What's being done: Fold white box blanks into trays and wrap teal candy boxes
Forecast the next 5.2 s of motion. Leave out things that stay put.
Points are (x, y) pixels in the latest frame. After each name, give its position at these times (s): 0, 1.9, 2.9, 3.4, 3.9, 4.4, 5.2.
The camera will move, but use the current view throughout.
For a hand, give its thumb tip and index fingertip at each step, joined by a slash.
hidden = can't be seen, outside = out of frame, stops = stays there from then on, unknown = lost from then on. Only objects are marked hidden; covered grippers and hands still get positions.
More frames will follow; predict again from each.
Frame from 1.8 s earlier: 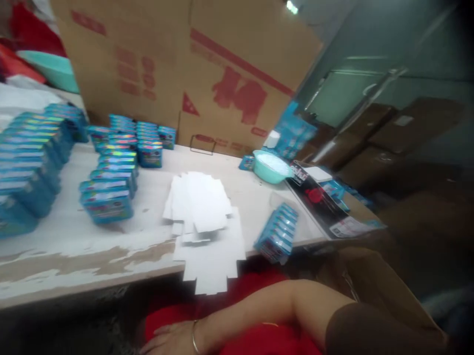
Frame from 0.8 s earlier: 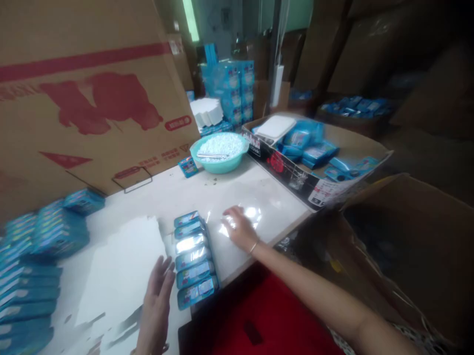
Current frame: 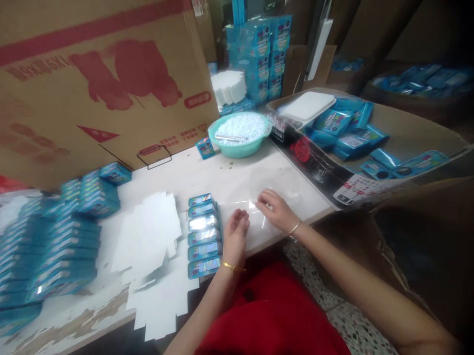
tray of teal candy boxes: (203, 235) (212, 240) (216, 275) (220, 267) (223, 260) (226, 254) (226, 254)
clear plastic bag: (267, 209) (250, 205) (256, 198) (260, 196) (247, 193) (246, 188) (235, 184)
left hand: (247, 217)/(241, 210) (199, 228)/(205, 225) (217, 252)/(220, 248) unknown
right hand: (256, 201)/(260, 207) (232, 222)/(223, 220) (239, 215)/(236, 217) (241, 214)/(234, 216) (250, 217)/(245, 215) (252, 212)/(250, 217) (247, 209)/(246, 214)

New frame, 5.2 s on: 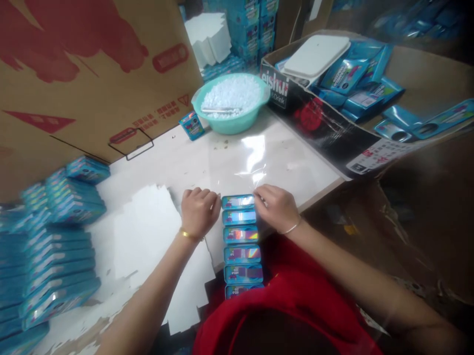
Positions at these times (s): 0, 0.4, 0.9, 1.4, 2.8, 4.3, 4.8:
tray of teal candy boxes: (241, 247) (241, 247) (241, 247) (241, 247) (242, 211) outside outside
clear plastic bag: (241, 168) (232, 173) (234, 183) (234, 226) (237, 216) hidden outside
left hand: (220, 196)/(213, 208) (217, 211)/(215, 218) (216, 218)/(214, 229) (223, 270)/(221, 280) (202, 203)/(197, 206) unknown
right hand: (258, 194)/(256, 200) (257, 204)/(258, 207) (257, 216)/(258, 222) (269, 258)/(273, 265) (281, 208)/(286, 216) unknown

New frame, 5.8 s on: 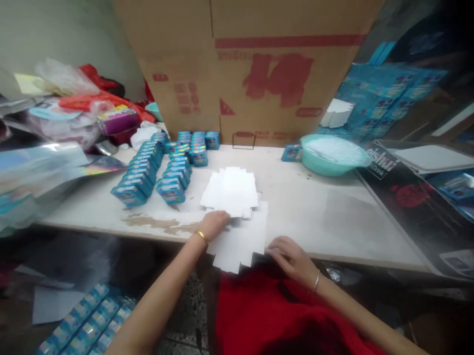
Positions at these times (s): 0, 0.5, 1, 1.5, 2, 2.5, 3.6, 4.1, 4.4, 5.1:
white and teal box blank: (231, 191) (230, 183) (276, 213) (283, 214) (291, 217) (294, 216) (298, 206) (296, 206) (294, 209) (314, 197)
left hand: (228, 219)/(228, 221) (230, 201)/(232, 203) (277, 248)/(280, 248) (278, 248)/(282, 248) (278, 249)/(283, 243) (283, 245)/(293, 239) (308, 244)/(304, 235) (295, 231)/(292, 205) (298, 241)/(287, 213) (315, 237)/(314, 238)
right hand: (272, 252)/(268, 252) (290, 231)/(285, 223) (304, 245)/(297, 239) (311, 243)/(301, 240) (323, 238)/(313, 238) (334, 235)/(326, 239) (318, 243)/(308, 231) (312, 245)/(302, 232) (304, 239)/(302, 238) (327, 231)/(328, 224)

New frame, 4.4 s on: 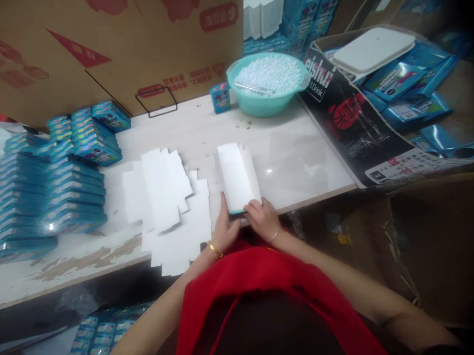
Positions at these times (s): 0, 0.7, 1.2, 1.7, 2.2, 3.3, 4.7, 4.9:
white and teal box blank: (236, 178) (250, 159) (243, 165) (227, 174) (238, 187) (236, 185) stops
left hand: (239, 219)/(222, 193) (250, 213)/(251, 212) (256, 213)/(258, 213) (259, 216)/(259, 214) (237, 200)/(236, 205) (234, 207)/(232, 192) (231, 199)/(226, 202) (232, 200)/(227, 203)
right hand: (246, 213)/(244, 211) (257, 206)/(261, 192) (259, 205)/(259, 191) (248, 199)/(247, 194) (260, 179)/(265, 175) (255, 201)/(246, 191) (255, 196)/(249, 186) (256, 195)/(251, 189)

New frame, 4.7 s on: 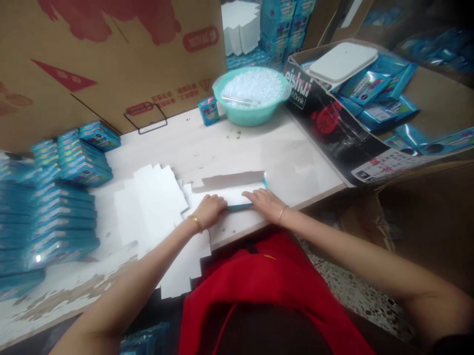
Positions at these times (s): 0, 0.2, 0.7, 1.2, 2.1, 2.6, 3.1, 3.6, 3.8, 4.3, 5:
white and teal box blank: (232, 192) (232, 193) (238, 193) (239, 201) (242, 198) (242, 197) (241, 186) (242, 186) (241, 186) (241, 186) (229, 205)
left hand: (227, 210)/(222, 214) (228, 211)/(224, 214) (241, 212)/(239, 214) (225, 214)/(235, 204) (234, 235)/(241, 233) (234, 221)/(232, 225) (236, 213)/(244, 201) (241, 210)/(229, 193) (240, 210)/(228, 192) (246, 215)/(244, 219) (263, 229)/(264, 226)
right hand: (250, 205)/(244, 196) (251, 204)/(246, 198) (254, 205)/(247, 193) (241, 240)/(238, 219) (254, 221)/(258, 218) (269, 224)/(253, 216) (259, 213)/(253, 213) (253, 210)/(253, 195) (251, 219)/(247, 210) (253, 217)/(256, 203) (256, 208)/(249, 200)

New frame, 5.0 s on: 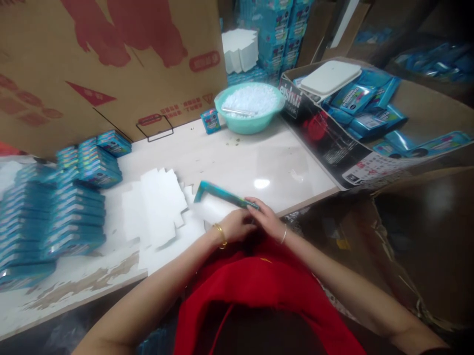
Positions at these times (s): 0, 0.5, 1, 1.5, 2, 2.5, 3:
white and teal box blank: (224, 204) (232, 204) (229, 206) (229, 202) (228, 201) (229, 203) (218, 185)
left hand: (255, 227)/(257, 225) (219, 195)/(222, 194) (214, 196)/(218, 197) (214, 192)/(217, 194) (223, 209)/(221, 210) (216, 220)/(218, 219) (212, 212)/(216, 214)
right hand: (249, 207)/(243, 200) (249, 196)/(251, 197) (244, 192)/(242, 195) (243, 189)/(241, 191) (234, 190)/(231, 179) (243, 211)/(241, 214) (237, 201)/(254, 182)

